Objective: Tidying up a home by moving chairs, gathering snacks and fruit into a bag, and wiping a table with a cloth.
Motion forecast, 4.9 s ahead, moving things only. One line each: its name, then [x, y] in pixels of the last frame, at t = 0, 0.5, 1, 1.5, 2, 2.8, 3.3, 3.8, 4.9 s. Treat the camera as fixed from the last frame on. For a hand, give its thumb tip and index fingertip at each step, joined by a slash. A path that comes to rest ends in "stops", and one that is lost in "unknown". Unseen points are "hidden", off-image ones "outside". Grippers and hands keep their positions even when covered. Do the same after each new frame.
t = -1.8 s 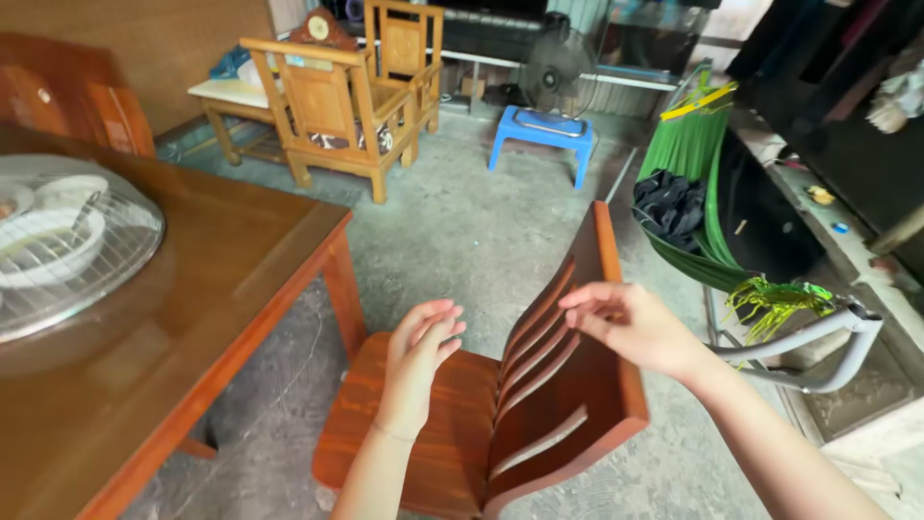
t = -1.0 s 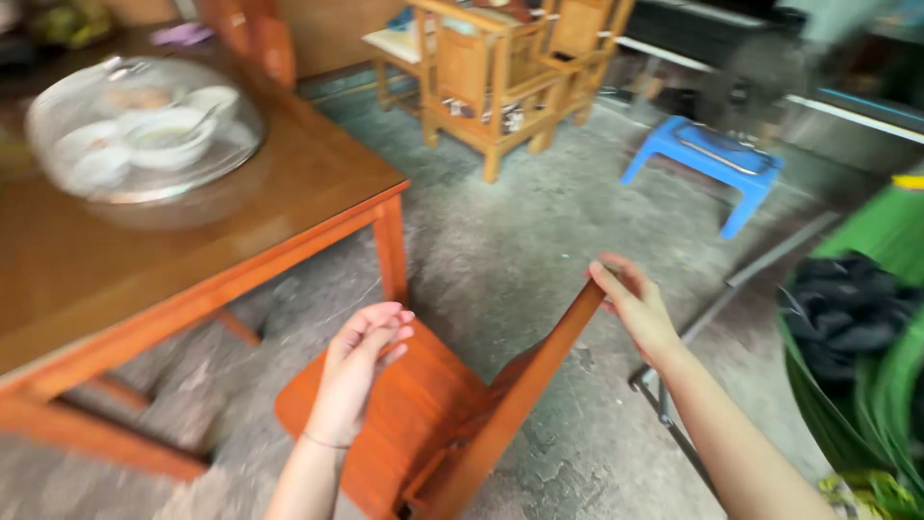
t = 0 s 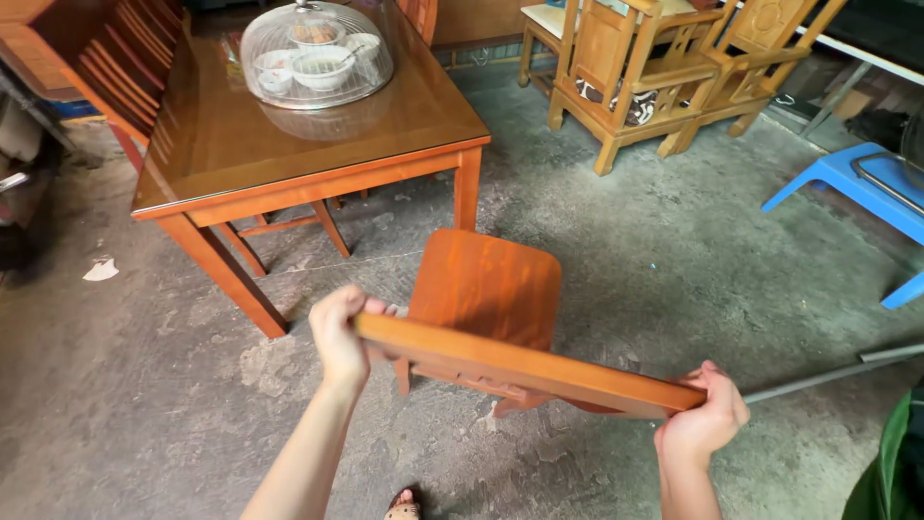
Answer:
reddish wooden dining chair: [491, 344] [540, 302] [582, 264] [620, 212] [588, 193] [573, 159] [531, 148] [514, 139] [433, 125]
left hand: [360, 302]/[364, 320] [460, 141]/[477, 149] [495, 108]/[513, 110] [556, 68]/[573, 67] [541, 46]/[554, 48] [540, 49]/[545, 55] [558, 47]/[566, 48] [552, 39]/[554, 43] [477, 16]/[473, 16]
right hand: [711, 379]/[702, 372] [707, 316]/[695, 339] [774, 182]/[767, 196] [781, 76]/[780, 84] [734, 90]/[729, 99] [700, 50]/[697, 55] [621, 10]/[613, 25] outside/[585, 1] outside

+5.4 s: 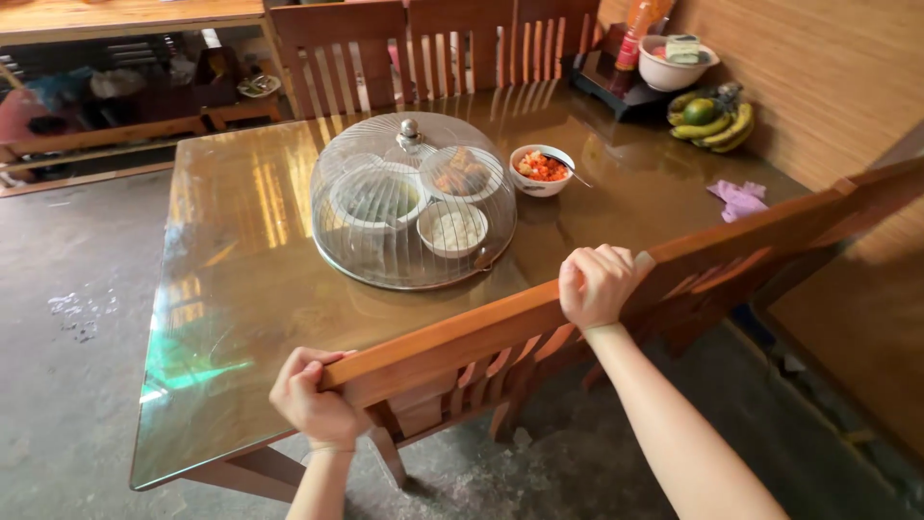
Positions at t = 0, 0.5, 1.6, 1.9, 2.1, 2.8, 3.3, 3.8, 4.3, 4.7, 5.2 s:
left hand: [318, 370]/[342, 365] [325, 361]/[348, 352] outside outside unknown
right hand: [571, 261]/[573, 280] [562, 278]/[560, 267] unknown

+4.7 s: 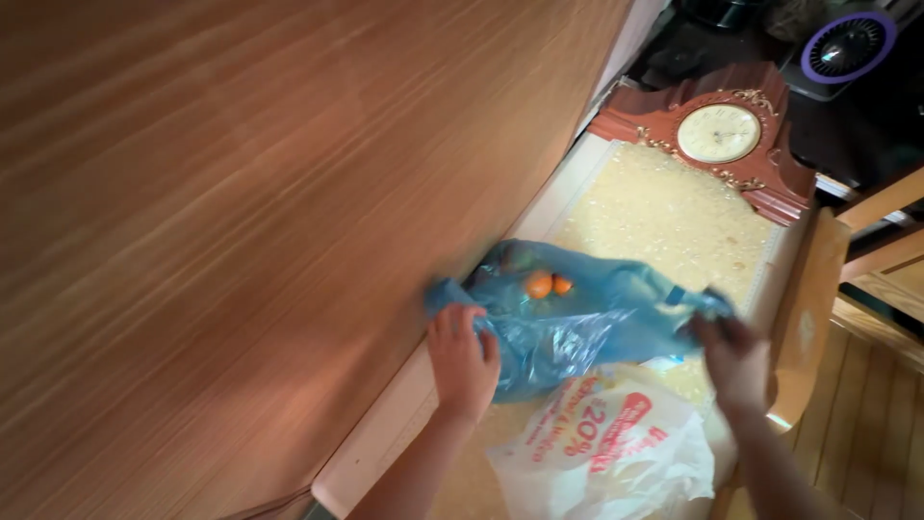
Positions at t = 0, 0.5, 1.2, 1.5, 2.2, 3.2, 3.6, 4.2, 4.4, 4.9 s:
blue plastic bag of fruit: [563, 318] [553, 322] [537, 418] [524, 469] [489, 441] [480, 440] stops
white plastic bag with red print: [606, 445] [606, 445] [606, 445] [606, 445] [606, 445] [617, 519] outside outside [659, 500] [679, 478]
yellow snack packet: hidden hidden hidden hidden hidden outside outside outside [674, 476] [608, 437]
left hand: [483, 336]/[484, 318] [415, 363]/[403, 345] [435, 403]/[442, 304] outside/[424, 412] [493, 446]/[526, 399] [566, 467]/[558, 464] [588, 422]/[623, 398] [540, 446]/[590, 403] [619, 455]/[635, 443] [567, 425]/[557, 423]
right hand: [697, 319]/[694, 313] [676, 362]/[704, 310] [659, 515]/[637, 446] outside/[655, 466] outside/[508, 501] outside/[503, 511] outside/[676, 507] [588, 502]/[625, 484] [617, 455]/[661, 445] [625, 471]/[625, 467]

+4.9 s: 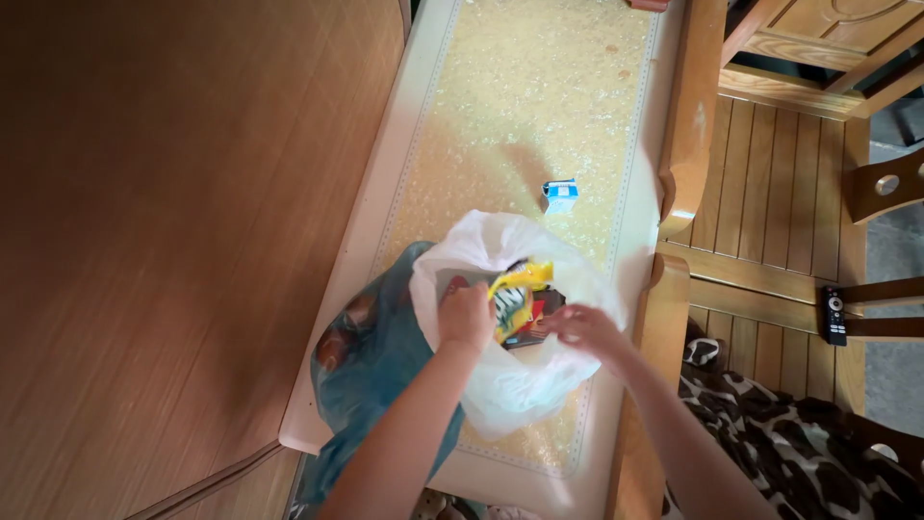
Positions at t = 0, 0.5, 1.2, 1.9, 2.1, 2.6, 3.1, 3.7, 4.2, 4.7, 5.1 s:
white plastic bag with red print: [513, 325] [513, 325] [513, 325] [513, 325] [513, 325] [513, 325] [516, 383] [526, 366] stops
yellow snack packet: [515, 299] [506, 290] [497, 264] [517, 296] [539, 344] [526, 305] [453, 305] [409, 271] [392, 252] [376, 282] [324, 351]
brown Nabati wafer packet: [540, 315] [540, 315] [522, 300] [526, 379] [520, 394] [505, 361] [427, 340] [345, 280] [350, 230] [335, 294] [238, 488]
small blue and white carton: [559, 195] [559, 195] [559, 195] [559, 195] [559, 195] [559, 195] [559, 195] [559, 195] [558, 210] [533, 358] [533, 358]
left hand: [492, 301]/[483, 303] [475, 313]/[468, 303] [479, 288]/[468, 275] [494, 317]/[488, 303] [535, 351]/[510, 361] [528, 357]/[503, 309] [465, 359]/[439, 332] [428, 307]/[418, 291] [411, 289]/[398, 276] [392, 312]/[383, 290] [360, 411]/[336, 366]
right hand: [549, 321]/[552, 316] [544, 324]/[554, 316] [543, 339]/[521, 281] [545, 396]/[536, 377] [547, 392]/[539, 369] [535, 348]/[523, 311] [543, 360]/[546, 330] [571, 276]/[558, 285] [562, 222]/[564, 206] [543, 360]/[537, 324] [422, 375]/[414, 267]

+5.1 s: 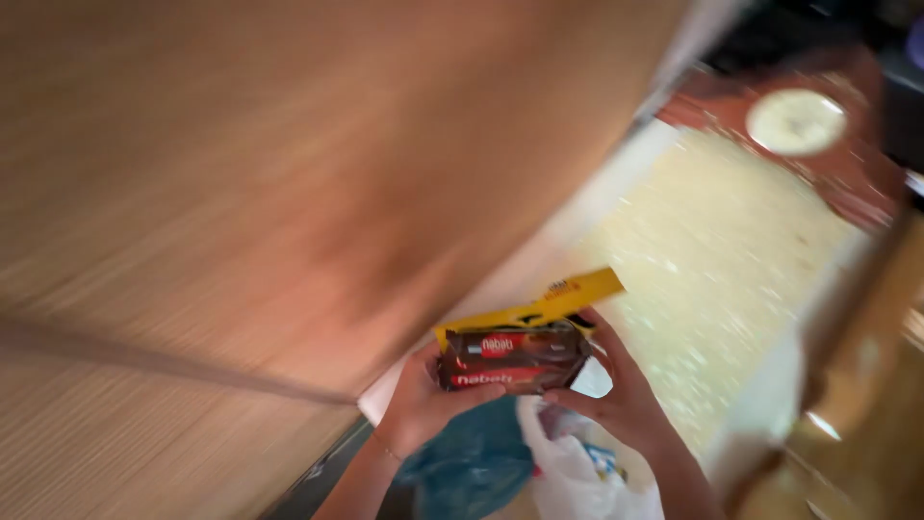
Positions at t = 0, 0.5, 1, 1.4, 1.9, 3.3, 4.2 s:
yellow snack packet: [517, 326] outside hidden hidden hidden hidden hidden
brown Nabati wafer packet: [511, 363] outside hidden hidden hidden hidden hidden
left hand: [501, 390]/[491, 348] outside unknown
right hand: [548, 395]/[580, 310] outside unknown

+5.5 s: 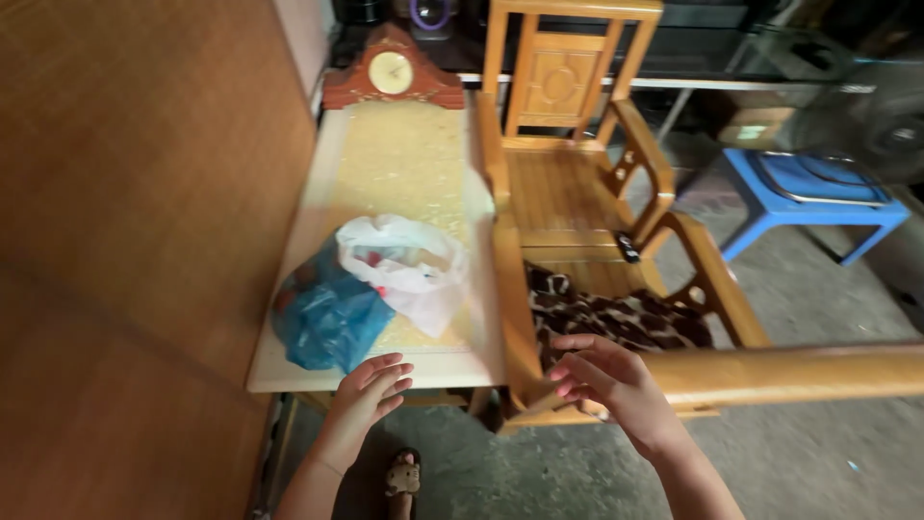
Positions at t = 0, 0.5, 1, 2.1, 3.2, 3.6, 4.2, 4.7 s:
blue plastic bag of fruit: [326, 311] [326, 311] [326, 311] [367, 261] outside hidden hidden hidden
white plastic bag with red print: [409, 267] [409, 267] [419, 277] [488, 277] outside hidden hidden hidden
left hand: [396, 367]/[402, 358] [352, 299]/[332, 281] [395, 282]/[408, 261] [349, 247]/[360, 243] unknown
right hand: [566, 358]/[550, 349] [431, 327]/[465, 280] [449, 325]/[453, 300] [511, 302]/[507, 295] outside unknown

